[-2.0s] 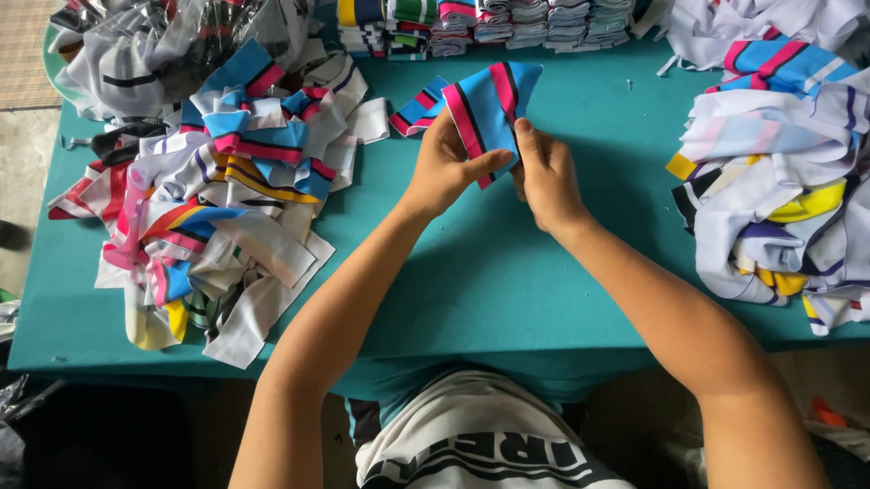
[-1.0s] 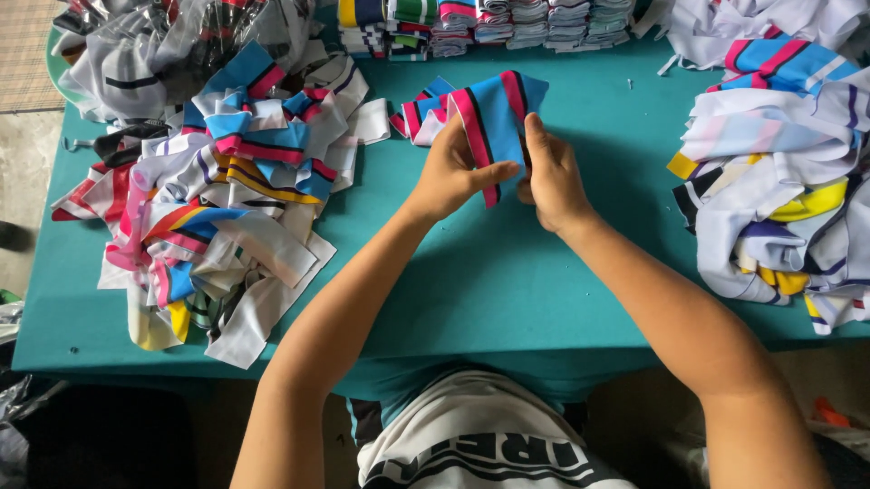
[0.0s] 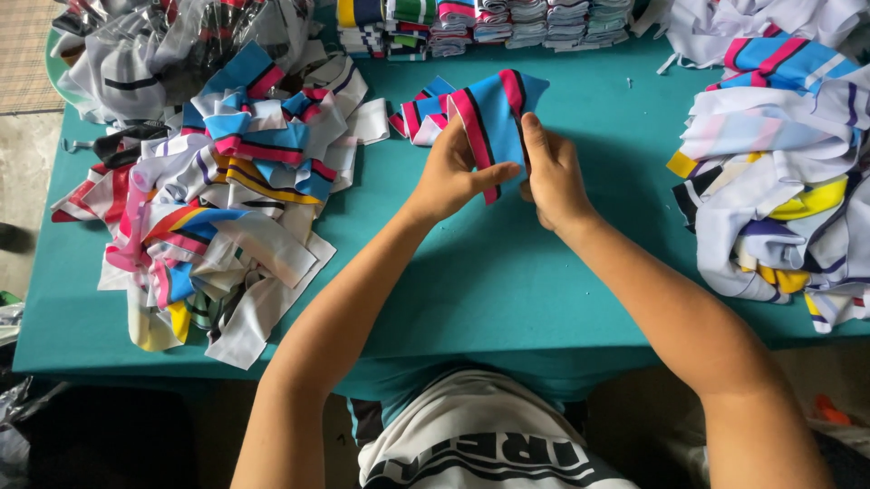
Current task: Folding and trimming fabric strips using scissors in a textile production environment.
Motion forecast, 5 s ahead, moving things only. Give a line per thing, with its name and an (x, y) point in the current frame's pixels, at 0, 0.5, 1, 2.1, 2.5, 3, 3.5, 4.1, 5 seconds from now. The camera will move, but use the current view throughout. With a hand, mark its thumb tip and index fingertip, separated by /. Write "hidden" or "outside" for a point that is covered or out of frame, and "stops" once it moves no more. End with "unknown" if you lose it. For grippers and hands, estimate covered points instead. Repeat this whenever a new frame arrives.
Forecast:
left hand: (519, 171)/(505, 118) (522, 174)/(510, 123) (524, 181)/(514, 130) (514, 147)/(490, 105) (518, 151)/(490, 101) (517, 153)/(492, 104) (523, 159)/(496, 104) (530, 165)/(505, 106) (530, 172)/(507, 112)

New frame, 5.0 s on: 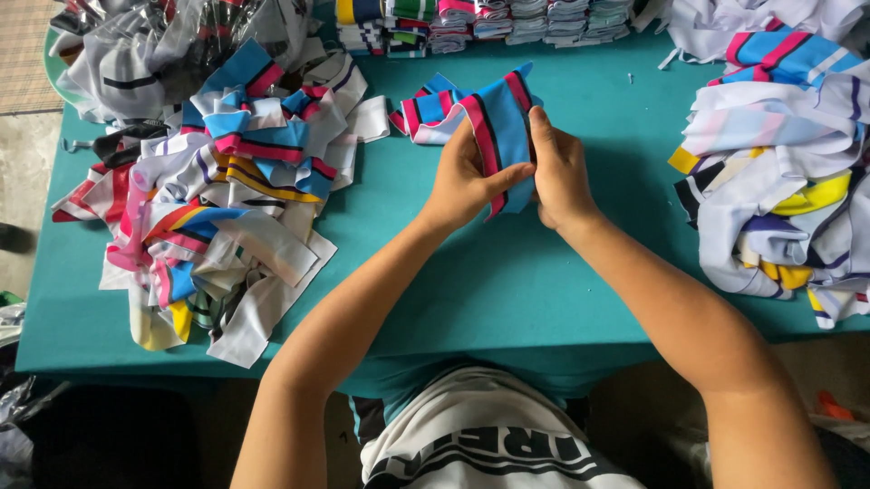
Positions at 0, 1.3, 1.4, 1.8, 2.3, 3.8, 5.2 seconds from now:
blue fabric strip with pink and black stripes: (499, 129) (471, 137) (472, 136) (489, 96) (489, 128) (488, 131) (466, 114)
small black thread snips: hidden (528, 134) (559, 110) (560, 76) (551, 74) (545, 106) (498, 135)
left hand: (532, 169)/(508, 109) (461, 103)/(458, 128) (465, 109)/(461, 122) (482, 83)/(442, 126) (465, 94)/(435, 134) (488, 135)/(469, 78) (492, 136)/(444, 48)
right hand: (537, 106)/(531, 165) (514, 143)/(528, 164) (531, 111)/(541, 133) (513, 104)/(534, 99) (519, 95)/(530, 85) (525, 113)/(528, 114) (505, 118)/(510, 170)

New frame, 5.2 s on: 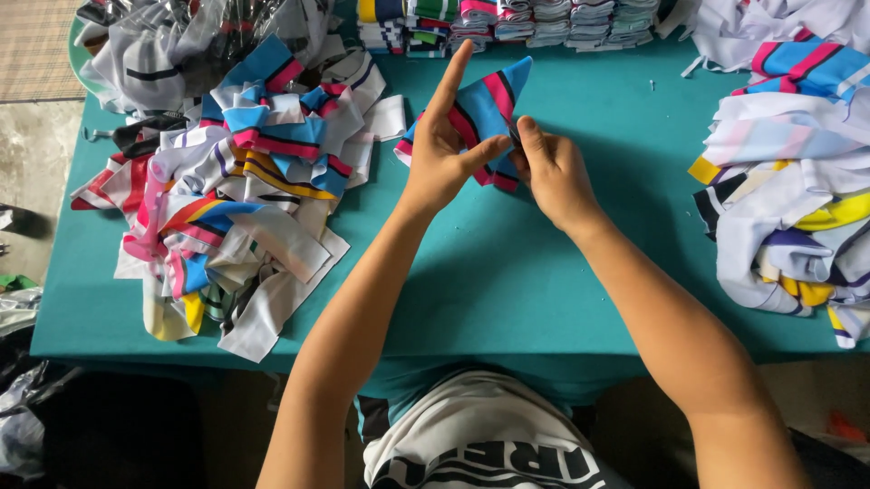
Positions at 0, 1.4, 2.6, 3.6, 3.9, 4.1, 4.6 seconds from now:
blue fabric strip with pink and black stripes: (484, 115) (485, 116) (489, 119) (495, 124) (493, 122) (497, 126) (499, 130)
left hand: (510, 139)/(465, 48) (511, 139)/(469, 51) (518, 149)/(476, 53) (523, 157)/(489, 59) (523, 158)/(487, 58) (526, 162)/(491, 60) (528, 169)/(499, 63)

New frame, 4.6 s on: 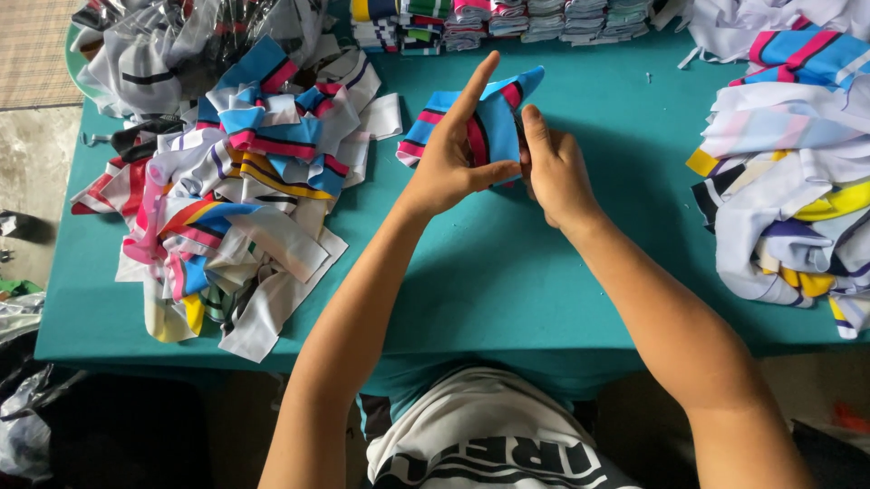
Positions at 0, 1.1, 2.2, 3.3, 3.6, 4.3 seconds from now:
blue fabric strip with pink and black stripes: (493, 126) (493, 135) (504, 140) (494, 144) (472, 114) (478, 108)
small black thread snips: hidden (557, 96) (568, 93) (556, 96) (501, 136) (509, 143)
left hand: (524, 165)/(491, 59) (488, 123)/(496, 66) (507, 130)/(485, 95) (487, 125)/(470, 69) (464, 110)/(438, 41) (490, 124)/(450, 38)
right hand: (532, 107)/(530, 160) (535, 101)/(550, 126) (542, 122)/(563, 123) (576, 85)/(524, 110) (515, 120)/(503, 162) (514, 118)/(519, 182)

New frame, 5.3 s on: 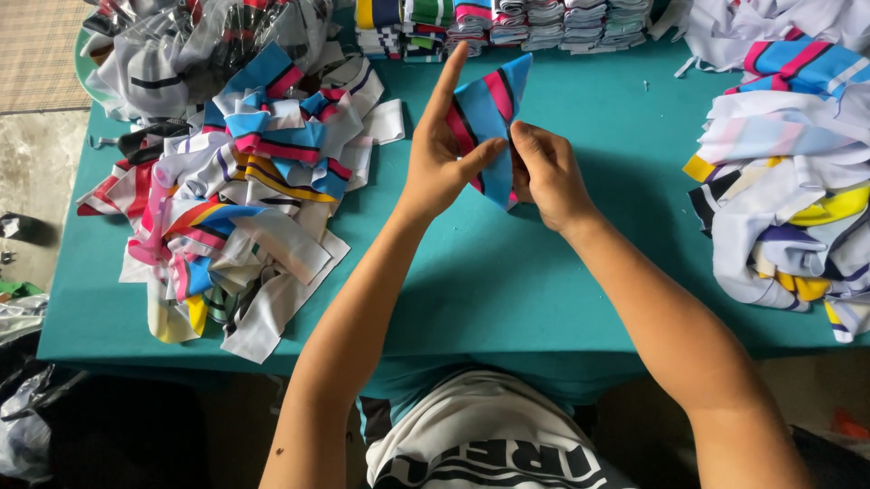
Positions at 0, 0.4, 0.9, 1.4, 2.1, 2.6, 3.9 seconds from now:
left hand: (503, 137)/(459, 51) (504, 137)/(459, 50) (499, 136)/(453, 49) (503, 142)/(464, 51) (512, 152)/(479, 57) stops

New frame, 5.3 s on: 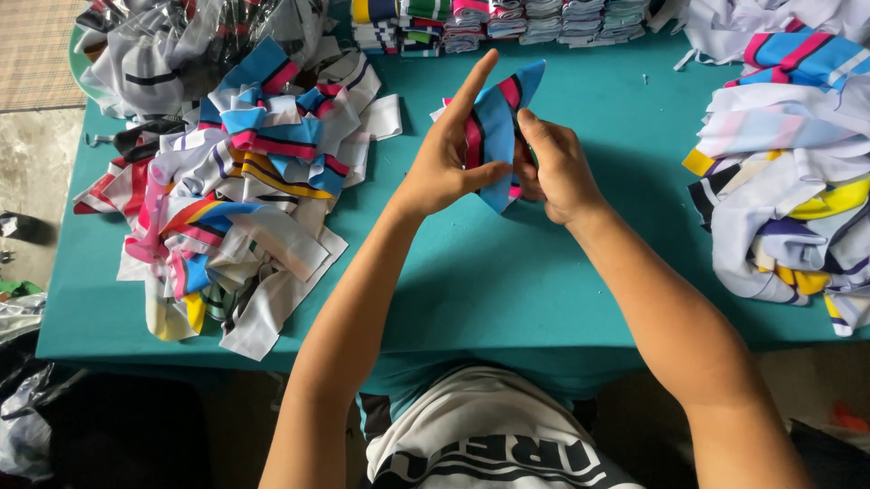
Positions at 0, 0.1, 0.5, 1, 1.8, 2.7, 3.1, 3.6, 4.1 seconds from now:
blue fabric strip with pink and black stripes: (496, 130) (494, 129) (498, 134) (497, 134) (495, 141) (501, 164) (483, 134) (486, 119) (606, 82)
small black thread snips: (523, 143) (522, 141) (524, 143) (525, 142) (557, 98) (537, 122) (522, 127) (534, 132) hidden
left hand: (511, 164)/(490, 56) (509, 164)/(487, 56) (510, 171)/(498, 57) (506, 173)/(500, 60) (499, 141)/(497, 66) (503, 130)/(487, 161) (498, 137)/(487, 118) (489, 111)/(489, 88) (397, 89)/(379, 55)
right hand: (522, 113)/(528, 170) (520, 113)/(524, 159) (522, 113)/(524, 166) (525, 112)/(522, 157) (534, 106)/(537, 113) (516, 159)/(519, 148) (513, 132)/(508, 152) (487, 162)/(492, 150) (627, 65)/(622, 54)

